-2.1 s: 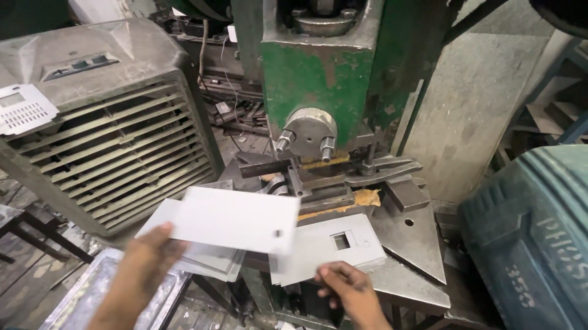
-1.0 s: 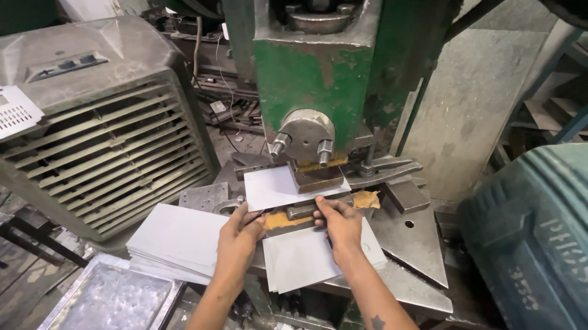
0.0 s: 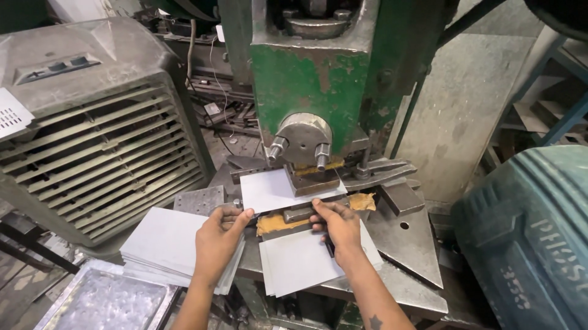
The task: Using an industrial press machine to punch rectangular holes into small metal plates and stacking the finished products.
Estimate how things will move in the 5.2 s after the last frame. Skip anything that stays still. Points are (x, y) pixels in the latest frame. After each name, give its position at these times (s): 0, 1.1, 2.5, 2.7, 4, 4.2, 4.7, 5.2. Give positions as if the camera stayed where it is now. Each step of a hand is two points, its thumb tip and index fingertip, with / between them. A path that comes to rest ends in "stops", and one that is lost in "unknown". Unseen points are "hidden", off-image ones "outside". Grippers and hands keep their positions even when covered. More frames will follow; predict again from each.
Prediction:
light gray metal plate: (288, 189) (289, 201) (310, 260) stops
light gray metal plate: (175, 240) (175, 240) (288, 233) (292, 213) (285, 191) stops
left hand: (250, 213)/(240, 215) (235, 213)/(239, 225) (228, 231)/(234, 231) (240, 223)/(250, 223) (253, 215)/(234, 204) (254, 215)/(234, 207) (254, 215)/(239, 213) (253, 212)/(243, 206)
right hand: (316, 202)/(315, 209) (315, 213)/(312, 216) (312, 259)/(307, 253) (315, 219)/(311, 223) (315, 201)/(314, 209) stops

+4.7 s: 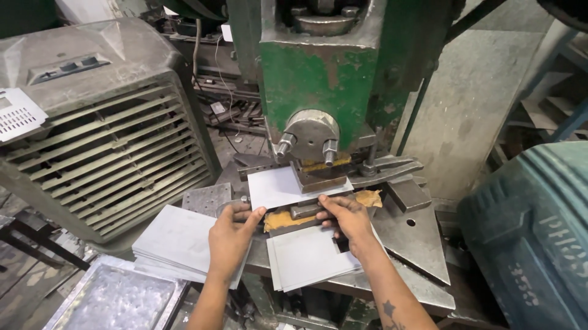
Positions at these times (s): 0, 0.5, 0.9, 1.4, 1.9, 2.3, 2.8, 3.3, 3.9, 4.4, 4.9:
light gray metal plate: (295, 185) (297, 186) (307, 205) (330, 255) (323, 254) stops
light gray metal plate: (184, 239) (184, 239) (184, 239) (184, 239) (192, 246) (178, 247) (182, 252) (186, 253) (301, 215) (290, 188) (289, 190)
left hand: (262, 211)/(247, 209) (261, 208)/(251, 203) (271, 228)/(273, 226) (185, 229)/(140, 229) (131, 260)/(132, 259) (104, 260)/(117, 269) (117, 273)/(130, 280) (127, 287)/(139, 291) (244, 228)/(255, 232) (250, 217)/(244, 205) (258, 223)/(240, 210)
right hand: (322, 198)/(321, 206) (322, 198)/(321, 206) (323, 208)/(324, 218) (341, 254)/(340, 276) (342, 267)/(340, 291) (337, 278)/(335, 302) (330, 285)/(329, 308) (326, 291)/(326, 314) (331, 231)/(327, 237) (316, 197)/(316, 206) (317, 200)/(318, 209)

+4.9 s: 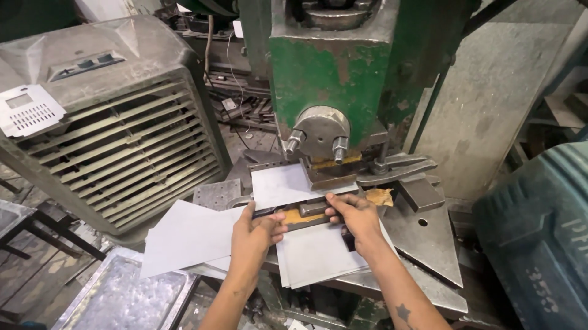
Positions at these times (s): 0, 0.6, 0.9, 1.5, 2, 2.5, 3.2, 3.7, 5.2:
light gray metal plate: (301, 184) (306, 183) (310, 183) (310, 182) (311, 181) (311, 183) (344, 249) (335, 252) (335, 252)
light gray metal plate: (195, 241) (195, 241) (195, 241) (195, 241) (195, 241) (195, 241) (195, 241) (229, 224) (308, 184)
left hand: (269, 217)/(252, 204) (275, 214)/(255, 203) (279, 212)/(260, 201) (268, 205)/(255, 197) (268, 205)/(264, 203) (265, 199)/(268, 203) (175, 246)/(142, 244) (167, 243)/(176, 244) (274, 208)/(257, 202)
right hand: (329, 196)/(330, 205) (331, 195)/(334, 203) (336, 194)/(340, 204) (338, 193)/(342, 202) (339, 193)/(344, 203) (339, 192)/(344, 203) (364, 251)/(364, 260) (349, 263)/(346, 279) (342, 195)/(341, 201)

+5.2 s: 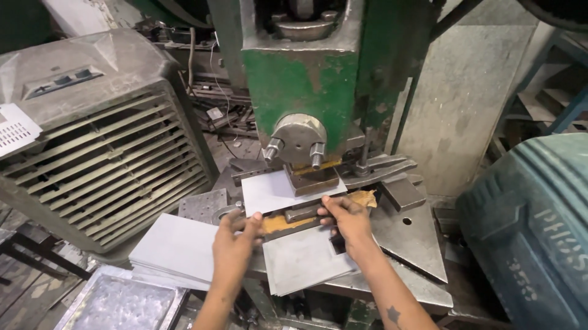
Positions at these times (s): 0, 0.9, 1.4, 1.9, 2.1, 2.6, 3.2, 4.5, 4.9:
light gray metal plate: (289, 191) (288, 189) (289, 190) (284, 195) (291, 206) (330, 254) (313, 256) stops
light gray metal plate: (182, 248) (182, 248) (182, 248) (182, 248) (182, 248) (182, 248) (155, 255) (286, 191) (287, 190)
left hand: (258, 216)/(241, 211) (254, 212)/(243, 214) (253, 211)/(244, 211) (239, 221)/(242, 221) (234, 213)/(241, 227) (219, 216)/(197, 209) (90, 260)/(98, 261) (257, 218)/(241, 208) (251, 217)/(237, 213)
right hand: (325, 198)/(325, 205) (326, 196)/(326, 206) (326, 198)/(325, 206) (330, 196)/(327, 207) (336, 208)/(332, 214) (371, 261)/(369, 277) (348, 278)/(346, 298) (319, 198)/(319, 204) (321, 200)/(320, 208)

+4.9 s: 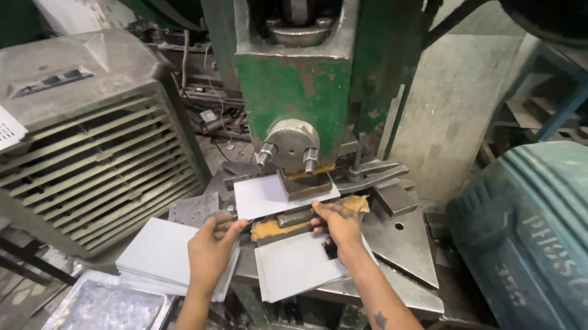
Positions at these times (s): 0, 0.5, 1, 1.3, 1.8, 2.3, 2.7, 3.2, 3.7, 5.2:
light gray metal plate: (282, 193) (280, 192) (282, 194) (283, 193) (299, 215) (322, 253) (318, 254) (308, 261) stops
light gray metal plate: (169, 252) (169, 252) (169, 252) (169, 252) (169, 252) (169, 252) (155, 263) (261, 241) (283, 198) (281, 195)
left hand: (246, 219)/(231, 215) (246, 218)/(233, 215) (246, 218)/(233, 214) (246, 217)/(236, 210) (259, 249)/(260, 240) (156, 247)/(107, 256) (98, 272)/(99, 277) (200, 256)/(208, 253) (241, 222)/(245, 220) (244, 222)/(232, 219)
right hand: (316, 203)/(315, 211) (317, 200)/(316, 209) (317, 200)/(317, 210) (318, 200)/(317, 211) (322, 220)/(320, 224) (341, 260)/(339, 267) (339, 263)/(340, 286) (310, 267)/(307, 260) (323, 206)/(320, 208) (321, 201)/(320, 210)

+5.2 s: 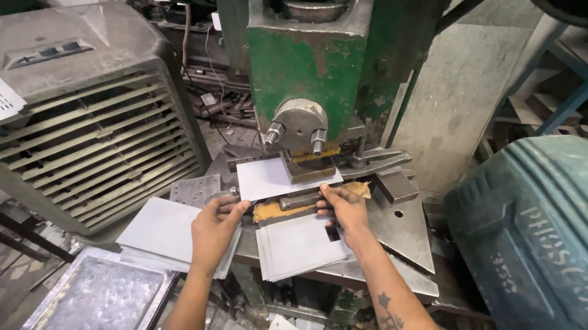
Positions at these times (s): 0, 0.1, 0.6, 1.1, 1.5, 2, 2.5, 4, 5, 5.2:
light gray metal plate: (285, 177) (285, 177) (284, 177) (285, 177) (284, 175) (284, 176) (302, 200) (307, 243) stops
light gray metal plate: (170, 230) (170, 230) (170, 230) (170, 230) (170, 230) (170, 230) (170, 230) (284, 206) (286, 177) (285, 176)
left hand: (246, 204)/(234, 200) (246, 204)/(234, 201) (246, 201)/(239, 199) (246, 200)/(240, 199) (244, 200)/(239, 197) (242, 205)/(242, 199) (235, 198)/(243, 211) (225, 217)/(234, 216) (252, 203)/(233, 194) (244, 201)/(222, 191)
right hand: (323, 186)/(321, 195) (324, 186)/(323, 195) (323, 186)/(322, 194) (323, 186)/(322, 194) (324, 184)/(322, 197) (325, 185)/(324, 201) (327, 212)/(324, 216) (307, 231)/(305, 229) (312, 187)/(312, 197) (312, 187)/(313, 197)

